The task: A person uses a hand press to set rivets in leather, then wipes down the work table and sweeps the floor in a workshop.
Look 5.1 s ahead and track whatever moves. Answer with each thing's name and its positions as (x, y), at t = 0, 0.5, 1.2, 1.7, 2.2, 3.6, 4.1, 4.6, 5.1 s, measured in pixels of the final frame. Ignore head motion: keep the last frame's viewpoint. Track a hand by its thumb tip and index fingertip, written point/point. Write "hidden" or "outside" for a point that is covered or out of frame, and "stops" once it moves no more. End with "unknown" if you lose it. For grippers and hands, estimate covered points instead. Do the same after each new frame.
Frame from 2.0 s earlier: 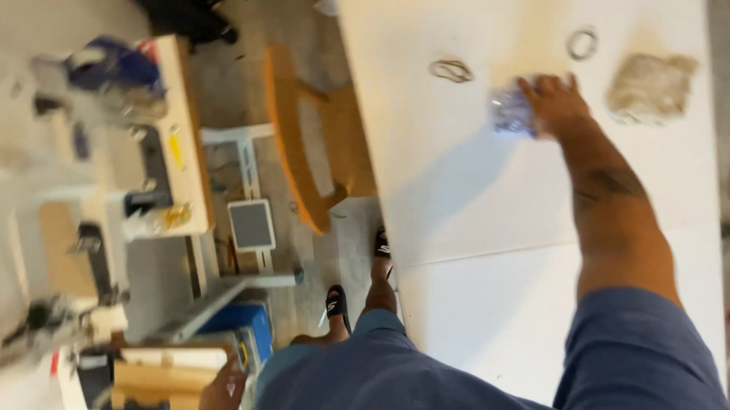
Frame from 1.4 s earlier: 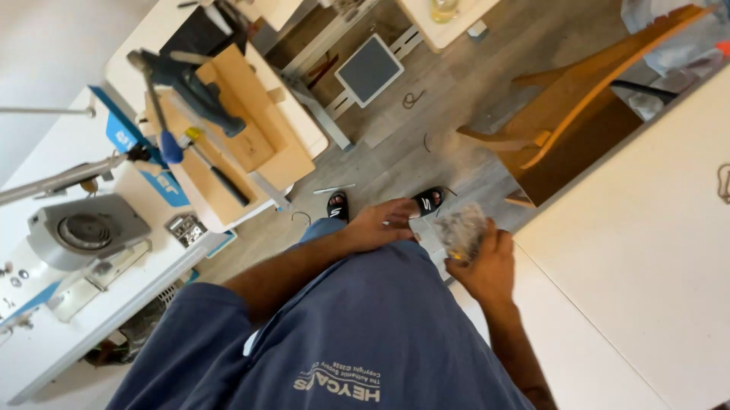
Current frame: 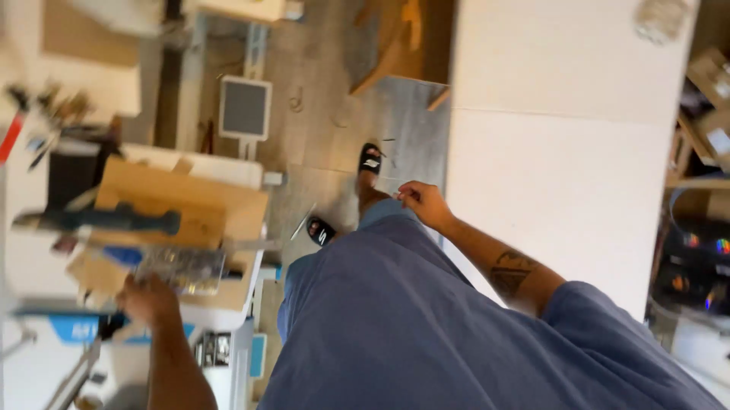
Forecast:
beige cleaning rag: (662, 19) (662, 19) (662, 19) (657, 39) (544, 126) (483, 250) (506, 338) (546, 235) (478, 199)
left hand: (149, 273)/(128, 272) (266, 218)/(259, 204) (595, 35)/(627, 21) (642, 59)/(669, 39) (535, 138)/(529, 137) (466, 270)/(481, 251) (471, 296)/(510, 310) (480, 149)/(491, 137) (436, 169)/(448, 158)
right hand: (403, 194)/(399, 193) (450, 198)/(440, 193) (473, 235)/(468, 236) (407, 211)/(403, 209) (423, 220)/(417, 220) (392, 372)/(395, 370) (488, 315)/(508, 329) (526, 238)/(539, 236) (465, 205)/(473, 191)

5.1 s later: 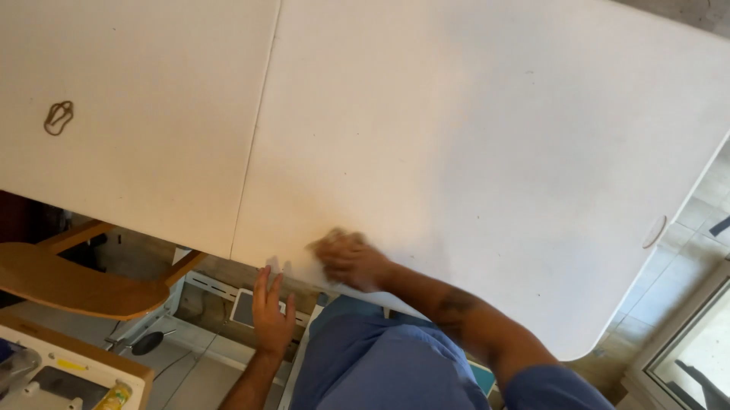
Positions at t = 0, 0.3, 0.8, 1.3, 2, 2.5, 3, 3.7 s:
beige cleaning rag: (335, 253) (518, 105) (260, 248) outside (286, 73) outside (170, 36) (130, 86)
brown leather cord: (58, 117) (58, 117) (58, 117) (58, 117) outside outside outside outside
left hand: (285, 298)/(277, 280) (259, 375)/(253, 356) (206, 301)/(200, 284) (62, 182)/(46, 164) outside outside outside (88, 116)/(85, 121)
right hand: (338, 269)/(326, 253) (501, 116)/(521, 102) (276, 266)/(263, 251) outside (308, 109)/(324, 95) (235, 15)/(248, 6) unknown

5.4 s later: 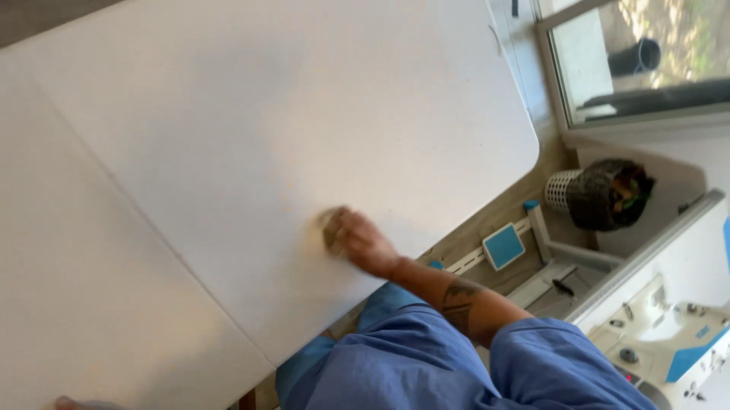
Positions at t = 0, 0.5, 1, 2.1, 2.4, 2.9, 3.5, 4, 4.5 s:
beige cleaning rag: (336, 230) (554, 104) (427, 195) (318, 195) (306, 200) (356, 223) (411, 200) stops
right hand: (353, 214)/(341, 207) (522, 126)/(529, 119) (422, 217)/(413, 185) (485, 275)/(481, 277) (497, 245)/(493, 243) (519, 179)/(510, 175) (559, 148)/(549, 141) (621, 26)/(613, 25) outside

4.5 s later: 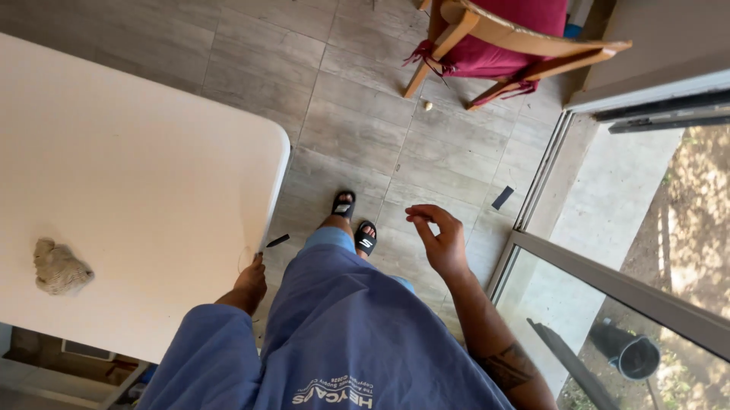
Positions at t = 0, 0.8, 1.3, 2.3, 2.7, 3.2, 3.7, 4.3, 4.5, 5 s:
broom with red handle and green head: hidden hidden hidden outside outside outside outside outside outside (170, 20)
left hand: (257, 289)/(256, 282) (253, 80)/(253, 80) outside/(146, 2) outside outside outside outside outside outside outside
right hand: (415, 215)/(409, 208) outside outside outside outside unknown

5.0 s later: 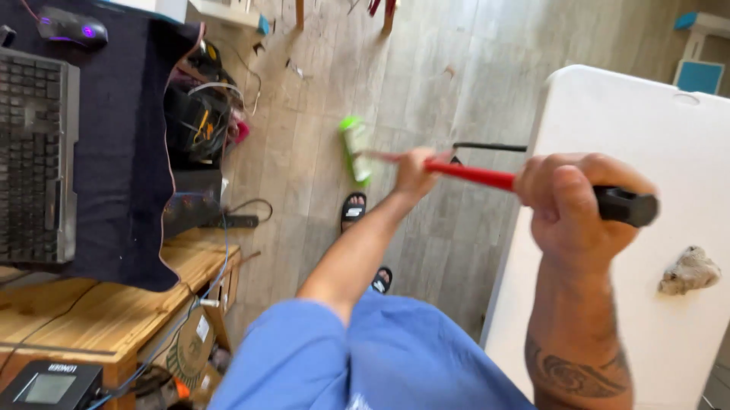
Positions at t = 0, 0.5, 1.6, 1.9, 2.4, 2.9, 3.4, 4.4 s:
broom with red handle and green head: (456, 171) (379, 110) (494, 28) (400, 36) (498, 61) (615, 42) (611, 6) outside
left hand: (441, 152)/(429, 168) (377, 84)/(369, 108) outside/(470, 4) (400, 9)/(387, 27) (505, 19)/(490, 37) outside/(609, 16) outside outside
right hand: (546, 167)/(554, 201) outside outside outside outside outside outside outside

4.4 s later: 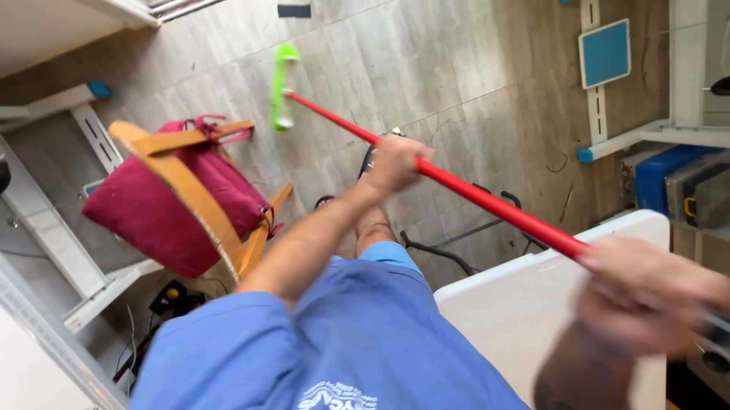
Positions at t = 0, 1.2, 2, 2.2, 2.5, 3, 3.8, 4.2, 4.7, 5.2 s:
broom with red handle and green head: (433, 172) (575, 37) (641, 113) (662, 143) (654, 151) (537, 146) (679, 160) (702, 179) outside outside
left hand: (427, 155)/(415, 166) (528, 71)/(522, 69) (538, 125)/(540, 122) (555, 148)/(558, 141) (573, 151)/(572, 152) (584, 141)/(577, 140) (582, 155)/(583, 157) (607, 177)/(606, 176) (689, 141)/(693, 134) (684, 237)/(682, 234)
right hand: (671, 302)/(642, 298) (688, 137)/(666, 130) outside outside outside (438, 197)/(444, 205) outside outside outside outside

